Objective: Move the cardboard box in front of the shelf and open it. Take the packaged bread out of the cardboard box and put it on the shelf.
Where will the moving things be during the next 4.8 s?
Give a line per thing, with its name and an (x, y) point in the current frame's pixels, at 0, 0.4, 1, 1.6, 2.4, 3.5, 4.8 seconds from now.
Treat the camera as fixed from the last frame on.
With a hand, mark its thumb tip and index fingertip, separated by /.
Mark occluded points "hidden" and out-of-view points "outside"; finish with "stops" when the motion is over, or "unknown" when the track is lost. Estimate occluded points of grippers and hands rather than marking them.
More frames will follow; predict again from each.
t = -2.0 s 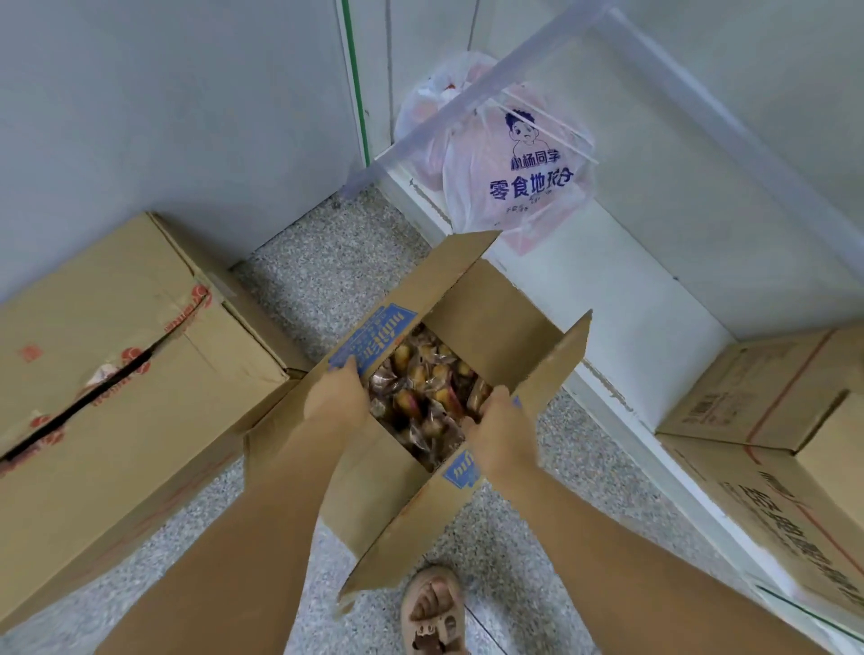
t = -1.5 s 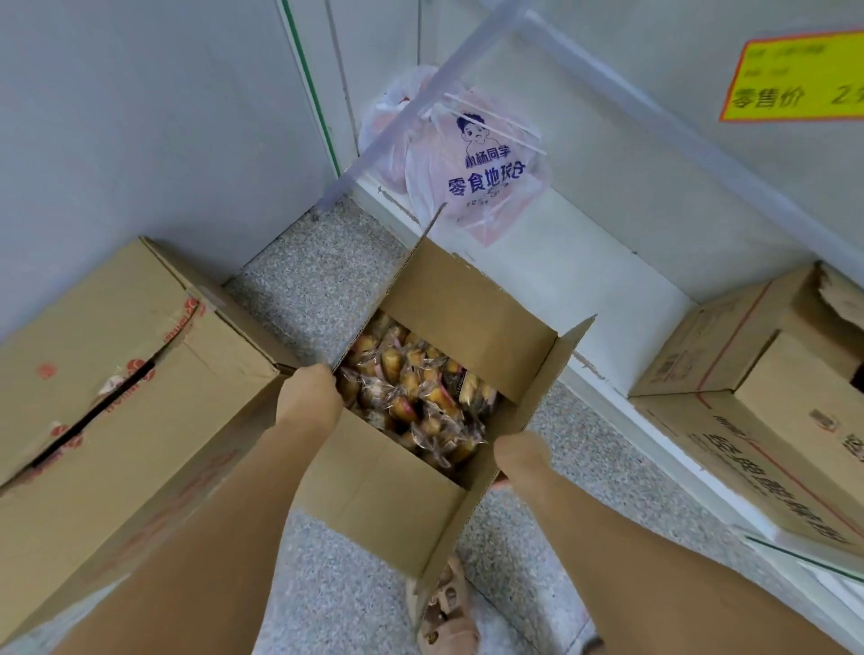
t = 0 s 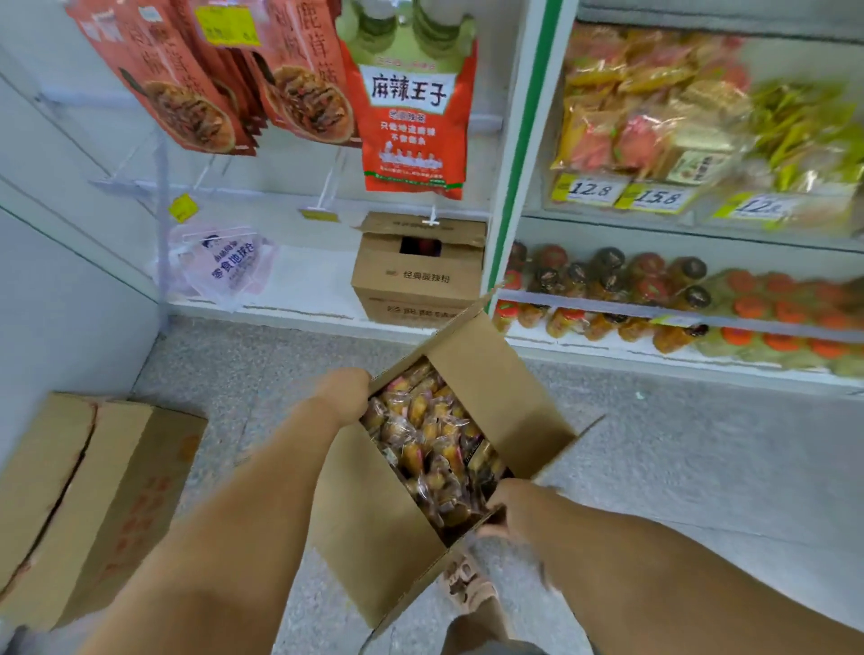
cardboard box with blue label: (439, 459) (621, 433) (691, 413) (622, 394) (608, 407) (603, 411) (607, 414)
left hand: (356, 394)/(359, 397) (525, 362)/(526, 369) (611, 359)/(611, 364) (573, 347)/(578, 345) (567, 465)/(573, 449) (535, 443)/(507, 425) (536, 420)/(541, 409)

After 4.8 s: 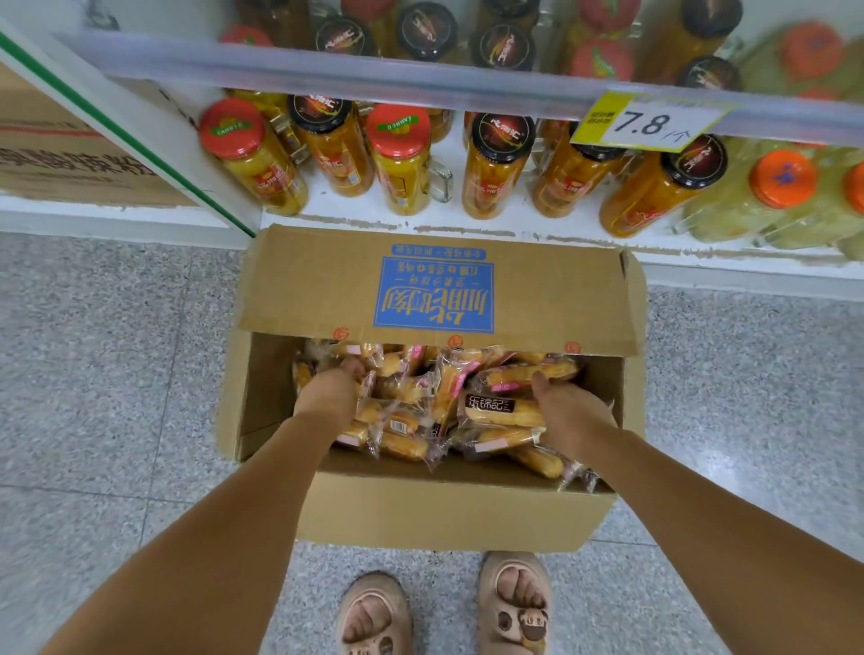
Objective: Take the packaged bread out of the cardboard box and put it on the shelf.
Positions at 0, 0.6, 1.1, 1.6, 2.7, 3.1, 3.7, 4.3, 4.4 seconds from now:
packaged bread stick: (371, 362) (225, 341) hidden hidden hidden hidden hidden hidden hidden
packaged bread stick: (513, 409) (580, 253) hidden hidden hidden hidden hidden hidden hidden
left hand: (335, 396)/(357, 367) (89, 274)/(158, 265) unknown
right hand: (553, 426)/(535, 383) (531, 380)/(597, 340) unknown

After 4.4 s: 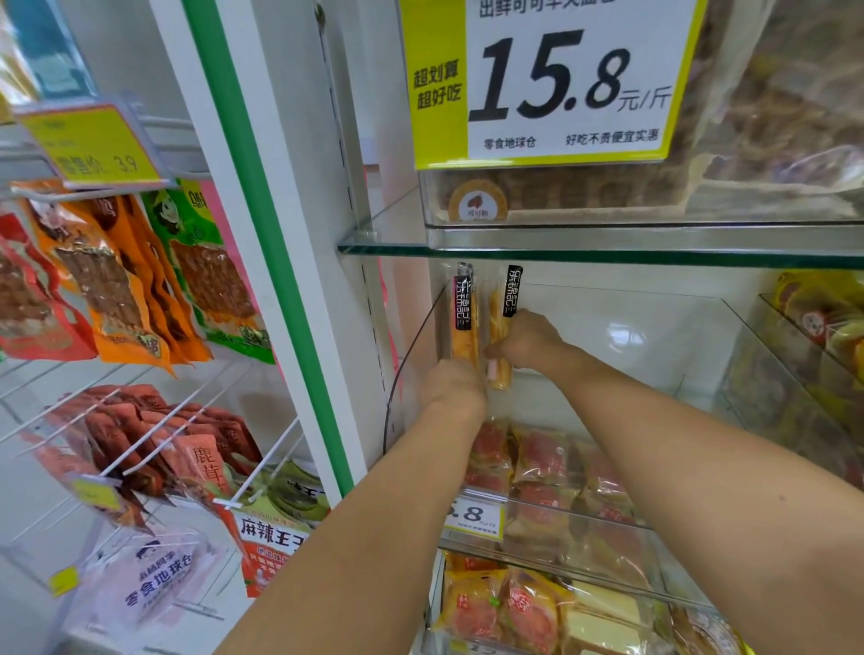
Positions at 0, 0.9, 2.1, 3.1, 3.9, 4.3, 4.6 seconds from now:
left hand: (455, 376)/(457, 379) (466, 375)/(466, 381) outside outside outside outside outside
right hand: (485, 356)/(505, 349) (500, 352)/(535, 351) outside outside outside outside outside

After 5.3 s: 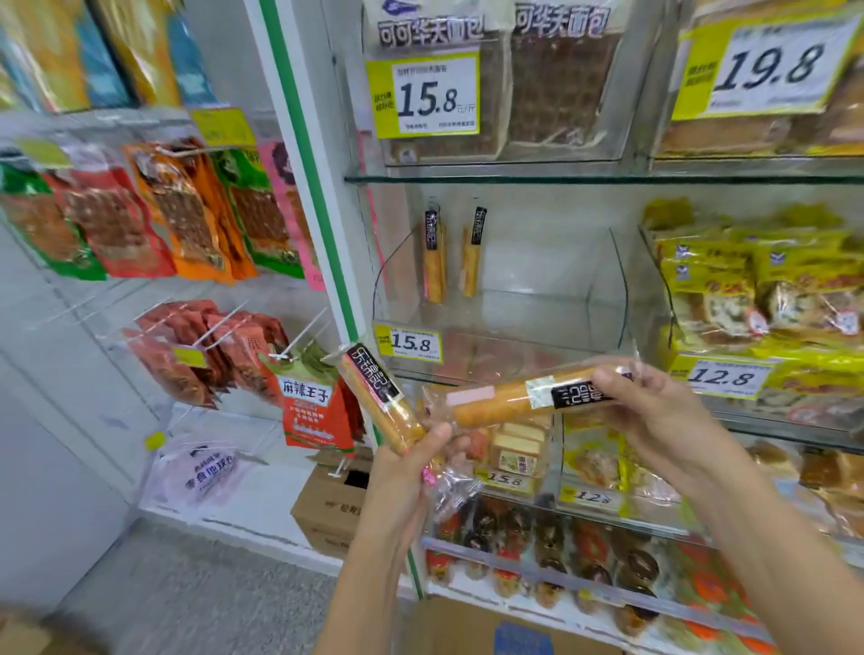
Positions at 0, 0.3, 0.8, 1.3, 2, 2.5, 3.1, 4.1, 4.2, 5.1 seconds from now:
packaged bread stick: (398, 416) (455, 356) (496, 255) (493, 248) (485, 245) (488, 244) (492, 245) hidden hidden hidden
packaged bread stick: (533, 396) (563, 314) (549, 255) (522, 253) (510, 254) (514, 254) (518, 252) hidden hidden hidden
left hand: (451, 433)/(451, 419) (464, 328)/(486, 350) (508, 260)/(502, 267) (483, 264)/(487, 257) (480, 263)/(482, 269) (484, 261)/(486, 273) (477, 273)/(479, 283) outside outside outside
right hand: (601, 394)/(580, 372) (593, 284)/(593, 301) (545, 210)/(553, 228) (520, 236)/(521, 232) (508, 276)/(502, 276) (502, 259)/(514, 265) (512, 259)/(528, 262) outside outside outside

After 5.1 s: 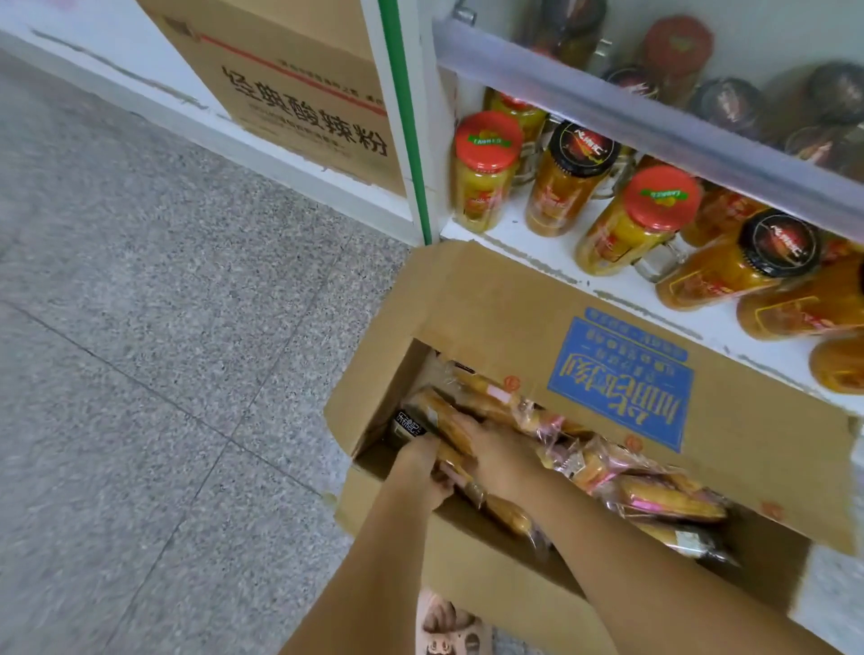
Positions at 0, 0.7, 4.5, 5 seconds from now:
packaged bread stick: (439, 456) (511, 498) hidden hidden
packaged bread stick: (452, 425) (571, 482) hidden hidden
left hand: (444, 443)/(452, 447) (543, 537)/(540, 544) unknown
right hand: (466, 456)/(452, 405) (615, 605)/(549, 510) unknown

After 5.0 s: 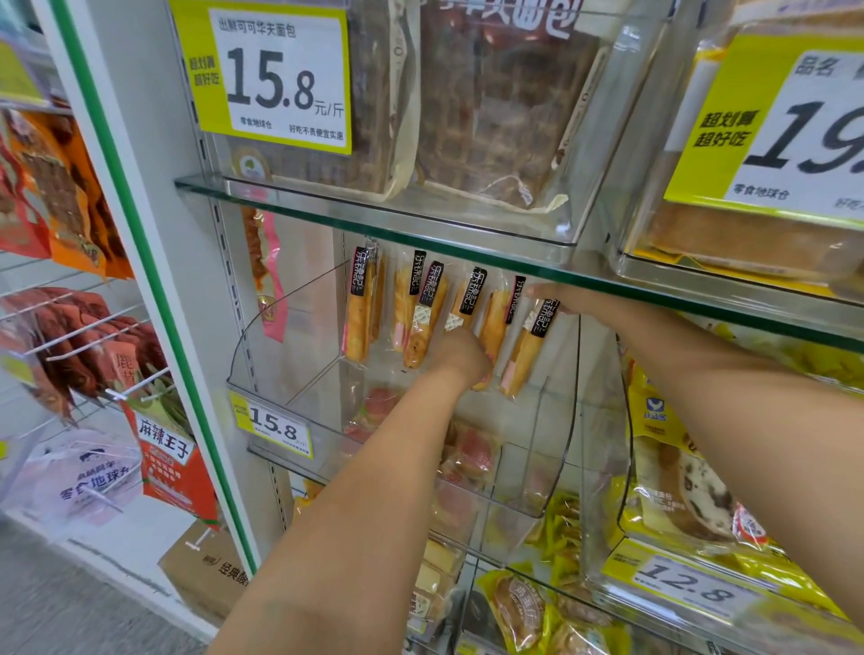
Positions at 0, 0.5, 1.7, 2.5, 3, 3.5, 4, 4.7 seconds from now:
packaged bread stick: hidden hidden hidden outside outside outside outside (328, 588)
packaged bread stick: hidden hidden hidden outside outside outside outside (507, 525)

